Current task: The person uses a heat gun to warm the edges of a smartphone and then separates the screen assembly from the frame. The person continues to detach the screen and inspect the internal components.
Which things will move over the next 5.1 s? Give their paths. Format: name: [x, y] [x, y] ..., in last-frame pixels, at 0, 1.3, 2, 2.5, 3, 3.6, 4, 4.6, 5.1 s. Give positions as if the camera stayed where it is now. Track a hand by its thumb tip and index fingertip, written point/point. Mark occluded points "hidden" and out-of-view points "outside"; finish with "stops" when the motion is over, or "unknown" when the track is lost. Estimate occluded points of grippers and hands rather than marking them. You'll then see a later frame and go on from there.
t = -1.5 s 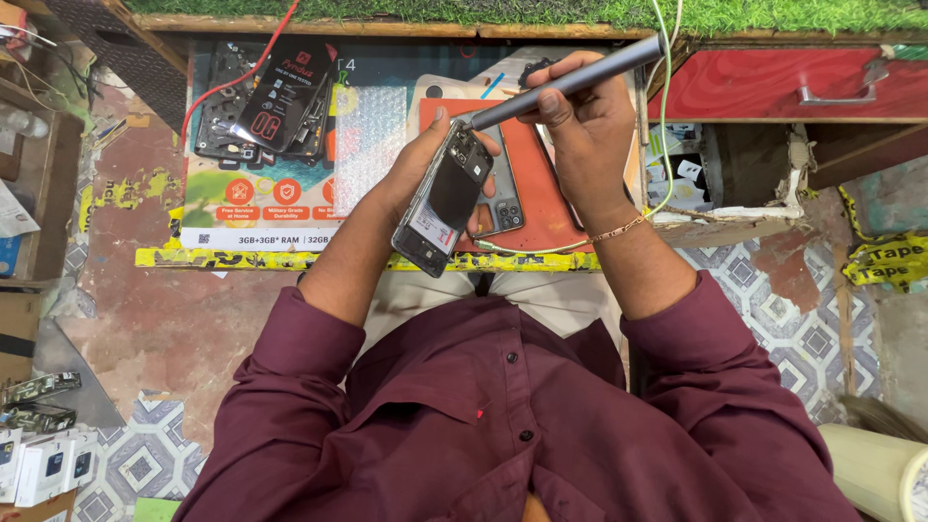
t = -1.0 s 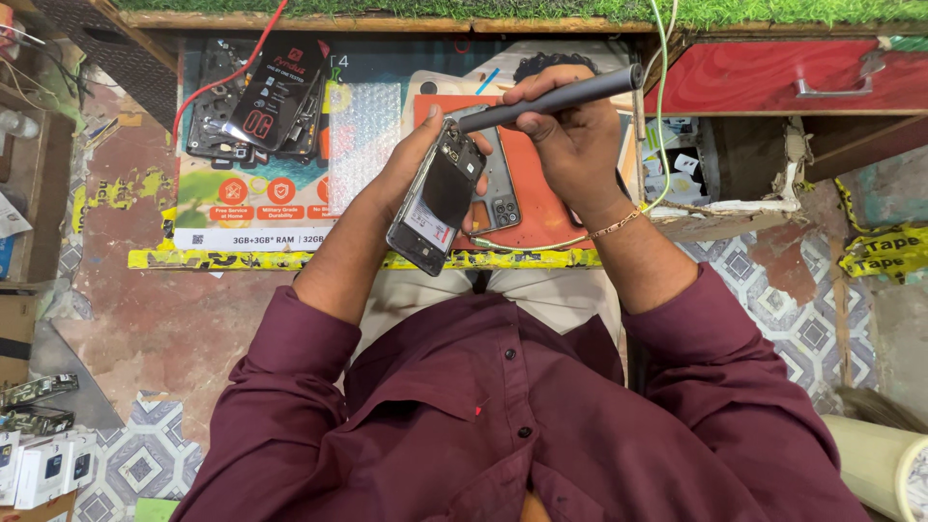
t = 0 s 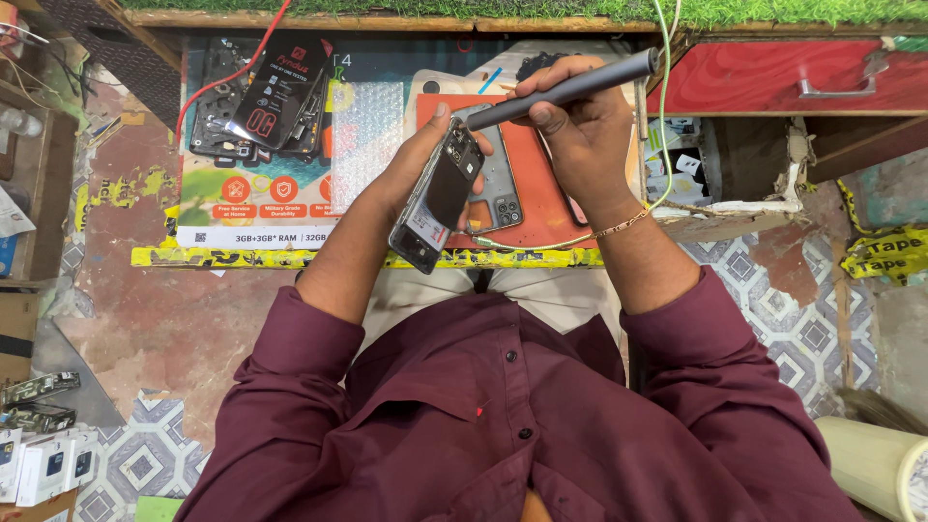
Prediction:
gray electric screwdriver: [558, 91] [592, 69] [568, 75] [572, 77] [527, 161] [530, 190] stops
opened smartphone body: [438, 196] [422, 177] [446, 159] [460, 156] [420, 165] [436, 185] [436, 189] [439, 206] [444, 219]
left hand: [439, 103]/[485, 153] [452, 138]/[464, 149] [481, 193]/[471, 107] [486, 184]/[472, 99] [405, 93]/[463, 103] [446, 116]/[482, 159] [449, 114]/[481, 167] [446, 136]/[482, 175] [460, 153]/[478, 198]
right hand: [534, 107]/[549, 79] [574, 66]/[584, 51] [558, 65]/[564, 66] [581, 59]/[580, 55] [511, 152]/[530, 115] [479, 139]/[488, 129] [478, 146]/[485, 141] [482, 158]/[492, 154] [486, 179]/[489, 183]

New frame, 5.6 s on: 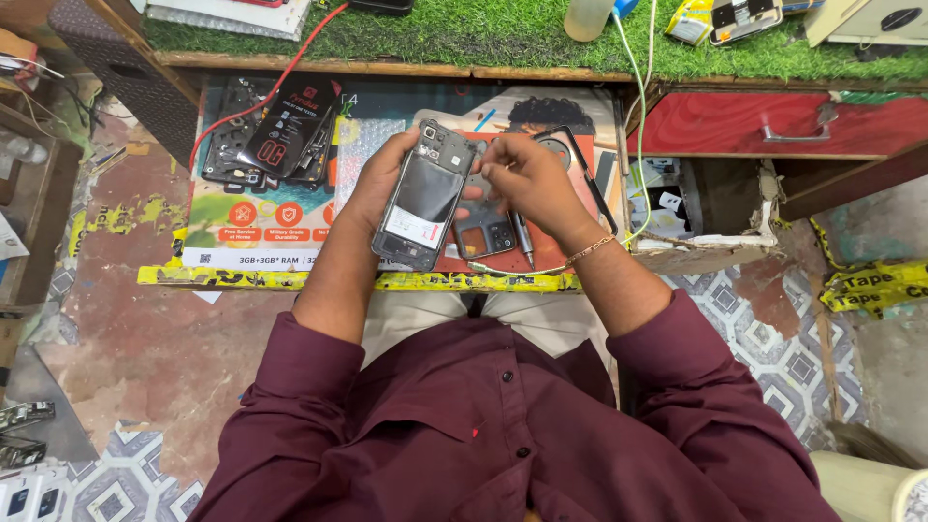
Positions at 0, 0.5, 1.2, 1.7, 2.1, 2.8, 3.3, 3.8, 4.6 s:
opened smartphone body: [426, 196] [436, 205] [440, 208] [440, 207] [448, 207] [441, 212] [430, 203] [423, 213] [435, 135]
left hand: [412, 134]/[457, 146] [432, 144]/[459, 149] [434, 147]/[460, 148] [433, 146]/[459, 147] [439, 148]/[458, 150] [430, 153]/[442, 168] [413, 146]/[427, 158] [420, 144]/[445, 146] [426, 140]/[435, 130]
right hand: [484, 168]/[483, 165] [484, 164]/[469, 130] [491, 162]/[474, 137] [488, 161]/[473, 138] [489, 170]/[478, 150] [494, 167]/[487, 159] [496, 173]/[482, 166] [472, 194]/[444, 172] [470, 190]/[447, 186]

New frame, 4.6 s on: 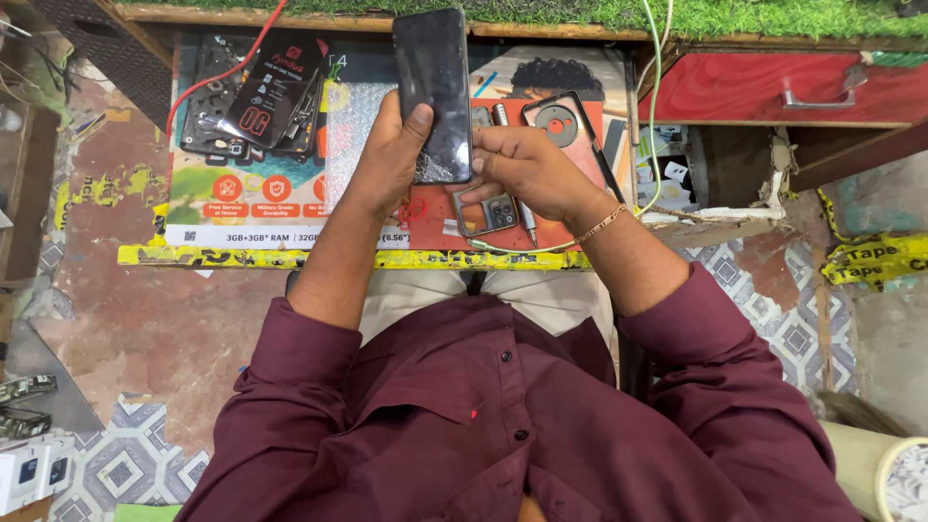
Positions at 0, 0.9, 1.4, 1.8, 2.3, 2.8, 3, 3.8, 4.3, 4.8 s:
opened smartphone body: [434, 97] [475, 144] [444, 167] [439, 173] [445, 206] [434, 111] [419, 106] [465, 145] [465, 152] [467, 161]
left hand: [424, 103]/[434, 93] [471, 159]/[474, 133] [437, 185]/[459, 144] [431, 192]/[458, 158] [427, 220]/[460, 199] [310, 56]/[402, 72] [414, 91]/[412, 68] [476, 151]/[473, 102] [477, 158]/[474, 106] [481, 167]/[486, 118]
right hand: [472, 159]/[447, 155] [524, 104]/[516, 65] [516, 128]/[500, 114] [504, 136]/[496, 121] [509, 158]/[487, 145] [526, 113]/[517, 101] [492, 136]/[493, 108] [507, 125]/[502, 58] [511, 118]/[499, 68] [514, 112]/[501, 82]

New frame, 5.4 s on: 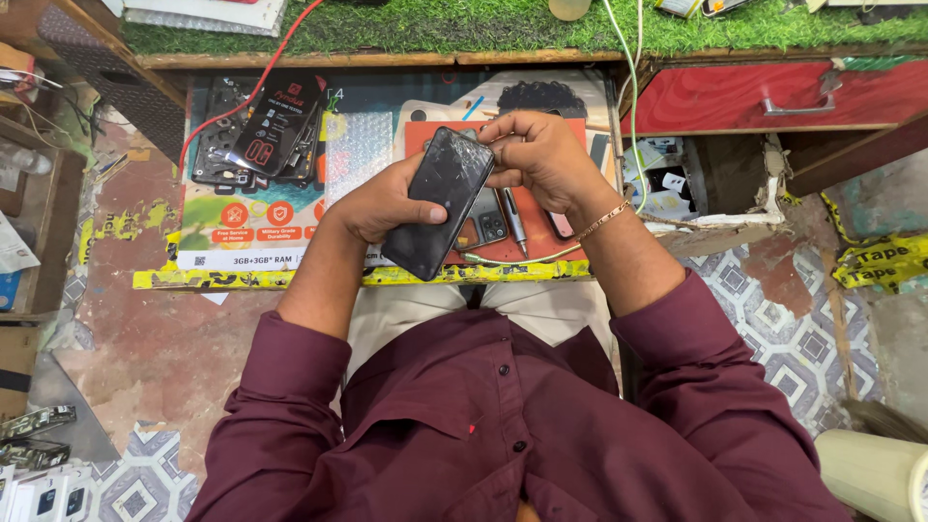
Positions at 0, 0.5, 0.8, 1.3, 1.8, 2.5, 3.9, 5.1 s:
opened smartphone body: [438, 203] [444, 199] [448, 192] [425, 161] [426, 142] [431, 152] [391, 138] [431, 129]
black plastic phone midframe: hidden hidden hidden [466, 174] [494, 162] [450, 206] stops
left hand: [443, 216]/[462, 163] [450, 167]/[456, 158] [467, 210]/[461, 128] [417, 140]/[461, 140] [401, 113]/[463, 102] [401, 128]/[463, 123] [354, 126]/[405, 96] [442, 134]/[390, 68]
right hand: [493, 150]/[484, 136] [510, 148]/[473, 134] [503, 134]/[476, 124] [509, 126]/[485, 110] [542, 118]/[527, 105] [497, 134]/[499, 110] [456, 185]/[460, 178] [446, 209]/[440, 127]

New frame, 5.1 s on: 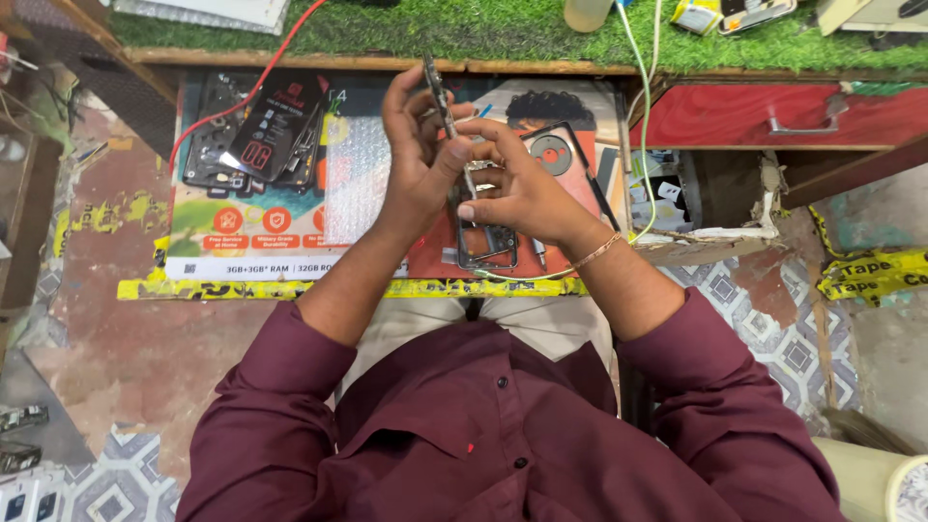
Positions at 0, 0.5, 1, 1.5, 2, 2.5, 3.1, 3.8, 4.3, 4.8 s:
opened smartphone body: [451, 133] [482, 125] [480, 122] [481, 154] [480, 168] [482, 163] [473, 159] [479, 180] [481, 179] [484, 158]
left hand: [464, 140]/[414, 70] [537, 163]/[465, 59] [517, 142]/[464, 77] [512, 154]/[478, 82] [508, 182]/[468, 117] [505, 189]/[461, 112] [492, 139]/[443, 100] [478, 135]/[437, 120] [457, 118]/[446, 115] [435, 123]/[443, 97]
right hand: [462, 216]/[459, 131] [498, 218]/[481, 116] [497, 216]/[481, 114] [492, 230]/[470, 136] [487, 236]/[464, 155] [490, 233]/[467, 144] [490, 229]/[462, 163] [481, 201]/[467, 179] [484, 198]/[457, 177] [485, 187]/[463, 169]

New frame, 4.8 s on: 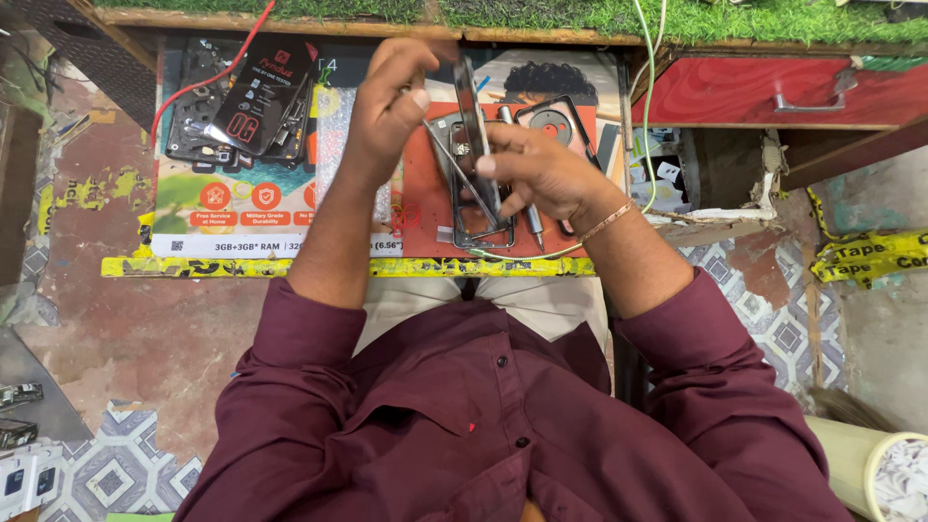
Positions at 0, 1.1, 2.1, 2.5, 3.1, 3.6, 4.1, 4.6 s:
opened smartphone body: [477, 133] [521, 79] [532, 72] [532, 85] [548, 76] [530, 70] [513, 91] [464, 121]
cracked phone screen panel: [461, 171] [457, 80] [471, 71] [502, 83] [468, 74] [386, 144] [409, 182] [409, 182]
left hand: [426, 96]/[434, 67] [476, 141]/[470, 70] [496, 152]/[502, 87] [478, 139]/[495, 94] [452, 113]/[470, 101] [378, 173]/[355, 125] [418, 51]/[473, 55] [381, 49]/[504, 48]
right hand: [478, 165]/[455, 145] [501, 129]/[507, 68] [512, 108]/[523, 56] [529, 93]/[503, 105] [580, 71]/[517, 66] [578, 68]/[495, 66] [558, 82]/[496, 80] [569, 78]/[531, 146]

